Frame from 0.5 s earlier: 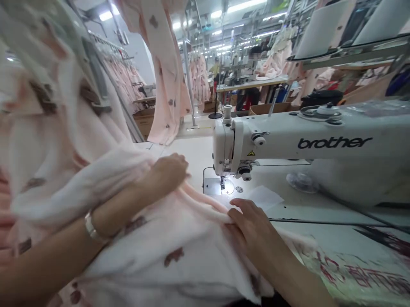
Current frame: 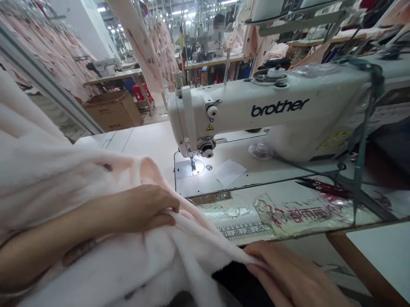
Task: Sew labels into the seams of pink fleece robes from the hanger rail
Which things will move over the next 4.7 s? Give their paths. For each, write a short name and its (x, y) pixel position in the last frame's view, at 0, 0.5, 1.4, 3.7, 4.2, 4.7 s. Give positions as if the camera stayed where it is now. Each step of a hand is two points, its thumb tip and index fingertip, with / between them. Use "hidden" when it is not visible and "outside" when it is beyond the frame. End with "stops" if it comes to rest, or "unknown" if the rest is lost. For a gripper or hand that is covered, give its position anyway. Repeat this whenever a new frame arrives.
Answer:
pink fleece robe with bear print: (96, 192) (79, 223) (88, 198) (101, 183) (97, 189) (95, 185)
left hand: (171, 213)/(171, 218) (216, 249)/(214, 234) (203, 201)/(199, 204) (190, 164)/(186, 166) unknown

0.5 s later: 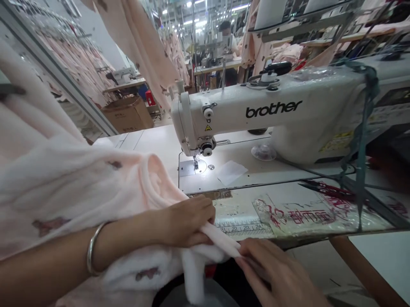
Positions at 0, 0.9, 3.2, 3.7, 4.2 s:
pink fleece robe with bear print: (96, 205) (104, 185) (114, 176) (111, 181) (110, 177)
left hand: (212, 240)/(211, 226) (201, 195)/(198, 198) (193, 163)/(189, 165) unknown
right hand: (244, 255)/(244, 263) (216, 194)/(217, 194) unknown

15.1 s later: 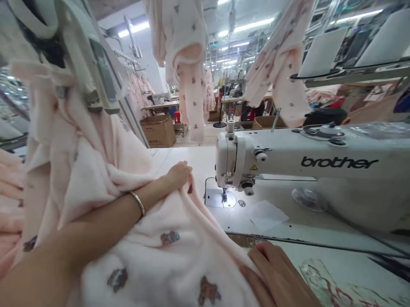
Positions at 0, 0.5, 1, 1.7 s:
pink fleece robe with bear print: (131, 230) (156, 242) (150, 244) (154, 213)
left hand: (189, 172)/(189, 175) (204, 258)/(210, 260) unknown

